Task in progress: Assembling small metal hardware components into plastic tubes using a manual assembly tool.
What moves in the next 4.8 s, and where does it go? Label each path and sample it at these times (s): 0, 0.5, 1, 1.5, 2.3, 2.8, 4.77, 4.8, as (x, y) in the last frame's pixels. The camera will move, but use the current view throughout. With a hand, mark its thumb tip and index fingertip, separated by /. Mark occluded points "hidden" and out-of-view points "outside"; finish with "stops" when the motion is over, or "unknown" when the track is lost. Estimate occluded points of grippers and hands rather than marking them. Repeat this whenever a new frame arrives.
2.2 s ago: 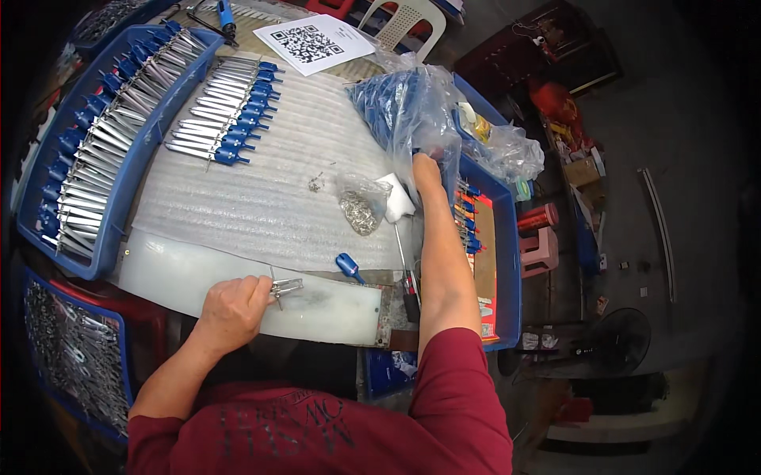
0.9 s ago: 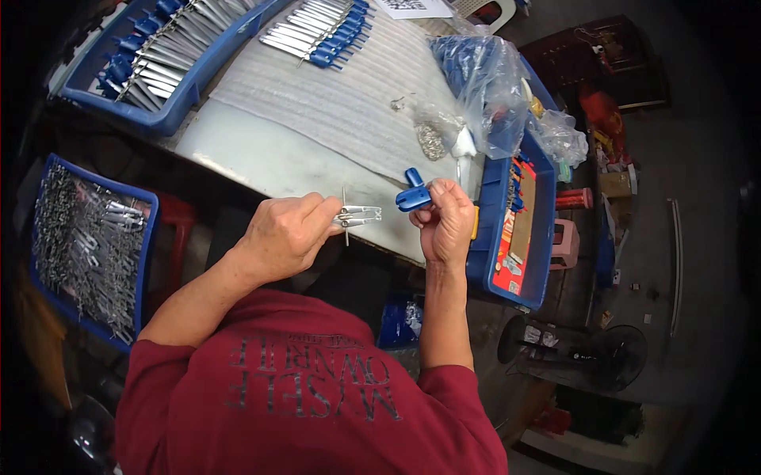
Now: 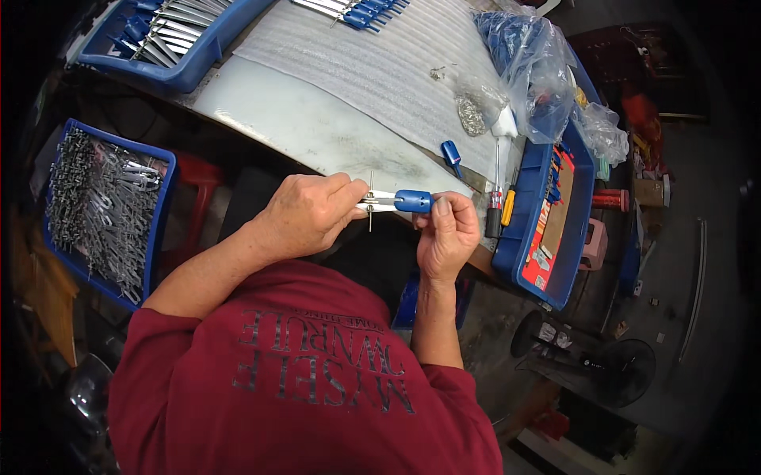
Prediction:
metal compass legs with cross spindle: (373, 201) (368, 206) (357, 214) (359, 224) (364, 226) (364, 224) (362, 210) (362, 210)
blue plastic cap with stem: (414, 202) (401, 209) (389, 218) (383, 227) (387, 228) (388, 227) (385, 215) (385, 215)
left hand: (355, 211)/(360, 193) (353, 219)/(355, 199) (343, 227)/(341, 211) (342, 237)/(345, 217) (349, 236)/(352, 216) (354, 232)/(348, 219) (345, 219)/(352, 203) (345, 219)/(351, 202)
right hand: (443, 200)/(439, 196) (426, 209)/(424, 205) (389, 232)/(402, 203) (380, 243)/(390, 213) (386, 244)/(398, 214) (385, 240)/(397, 212) (388, 226)/(399, 203) (388, 226)/(399, 202)

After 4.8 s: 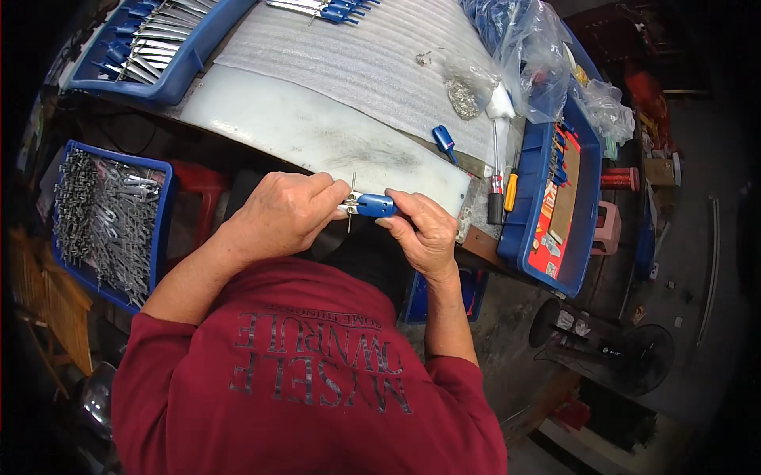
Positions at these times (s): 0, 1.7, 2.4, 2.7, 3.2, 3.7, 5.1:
metal compass legs with cross spindle: (351, 203) (352, 204) (353, 198) (350, 179) (353, 156) stops
blue plastic cap with stem: (376, 207) (377, 207) (380, 200) (376, 179) (377, 155) stops
left hand: (335, 214)/(339, 196) (335, 216)/(340, 197) (340, 206)/(341, 190) (337, 189)/(338, 172) (341, 165)/(339, 153) (346, 171)/(337, 160) (348, 170)/(339, 158)

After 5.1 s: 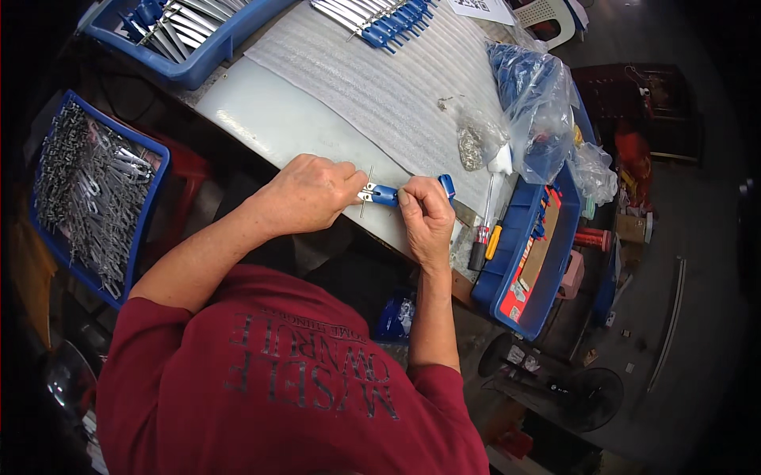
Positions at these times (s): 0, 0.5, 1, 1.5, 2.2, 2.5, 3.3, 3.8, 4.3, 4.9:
right hand: (401, 194)/(404, 195) (403, 199)/(408, 196) (402, 196)/(405, 194) (399, 200)/(406, 200) (467, 133)/(468, 133) (471, 102)/(475, 104) (466, 100)/(466, 98) (467, 96)/(469, 96) (468, 123)/(465, 135) (404, 201)/(412, 202)

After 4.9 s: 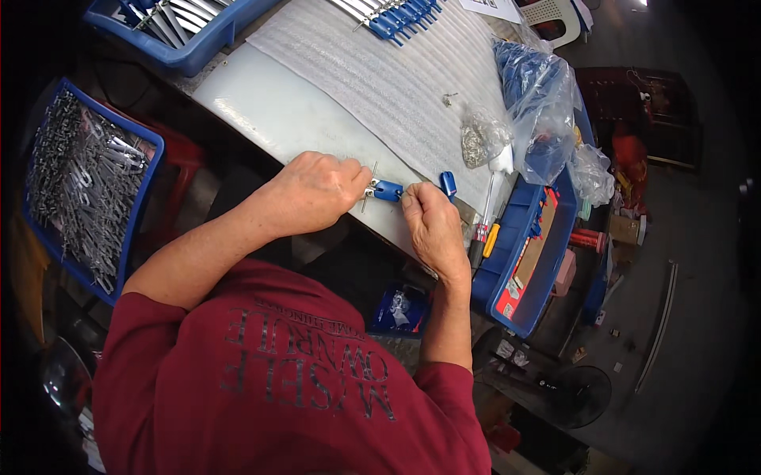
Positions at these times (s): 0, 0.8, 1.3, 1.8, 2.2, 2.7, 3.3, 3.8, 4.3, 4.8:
metal compass legs with cross spindle: (370, 188) (372, 188) (372, 188) (373, 189) (374, 190) (371, 190) (374, 199) (376, 208) stops
blue plastic cap with stem: (389, 191) (389, 191) (389, 192) (390, 192) (390, 192) (389, 194) (398, 208) (395, 214) stops
right hand: (406, 198)/(413, 199) (403, 196)/(411, 197) (403, 196)/(410, 197) (404, 195)/(410, 197) (403, 194)/(411, 196) (402, 193)/(403, 188) (414, 200)/(405, 204) (410, 208)/(399, 208) stops

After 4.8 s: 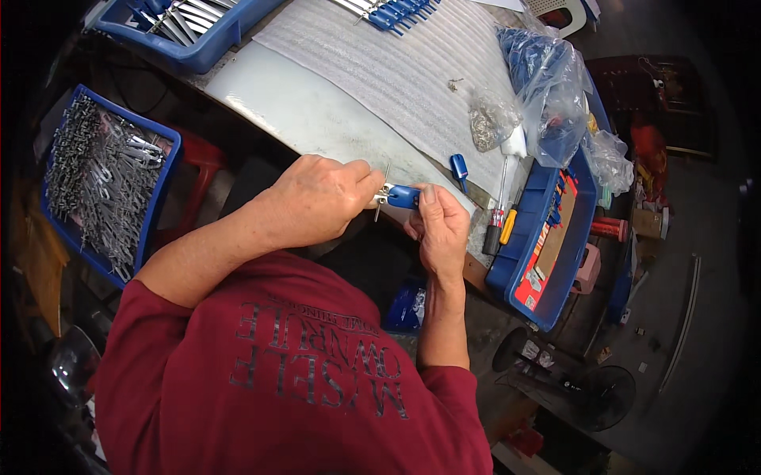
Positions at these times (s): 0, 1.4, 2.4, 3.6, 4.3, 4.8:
metal compass legs with cross spindle: (382, 194) (375, 203) stops
blue plastic cap with stem: (404, 197) (394, 208) stops
left hand: (361, 202)/(367, 185) (359, 213)/(366, 191) (357, 213)/(367, 192) stops
right hand: (420, 191)/(408, 193) (407, 206)/(403, 208) stops

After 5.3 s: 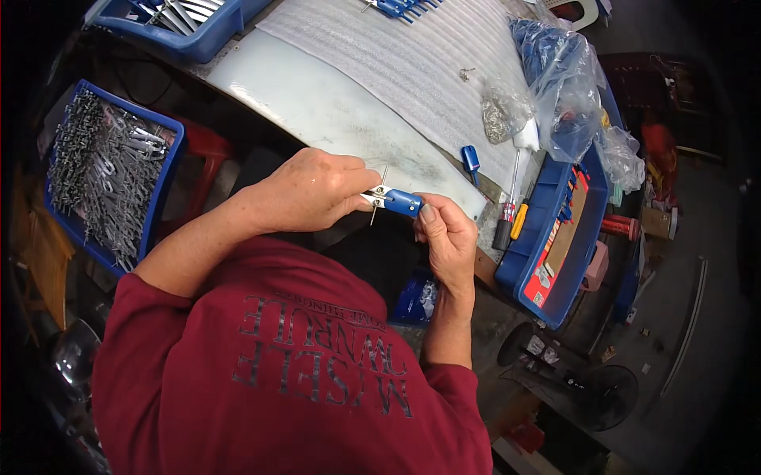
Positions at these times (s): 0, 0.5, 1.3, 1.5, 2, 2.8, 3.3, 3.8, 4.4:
metal compass legs with cross spindle: (376, 196) (372, 196) (369, 203) (369, 207) (371, 207) (370, 204) (370, 210) (372, 209) (367, 198)
blue plastic cap with stem: (403, 203) (399, 204) (391, 209) (389, 214) (390, 213) (389, 210) (386, 216) (388, 214) (395, 206)
left hand: (361, 206)/(372, 186) (363, 212)/(367, 194) (355, 216)/(360, 197) (358, 217)/(355, 199) (356, 218)/(361, 199) (359, 214)/(355, 196) (347, 214)/(361, 194) (353, 213)/(354, 199) (353, 205)/(355, 188)
right hand: (424, 206)/(414, 198) (419, 206)/(409, 197) (400, 210)/(398, 214) (400, 213)/(398, 217) (400, 212)/(399, 215) (400, 209)/(395, 213) (395, 214)/(394, 214) (395, 216)/(394, 216) (391, 223)/(404, 195)

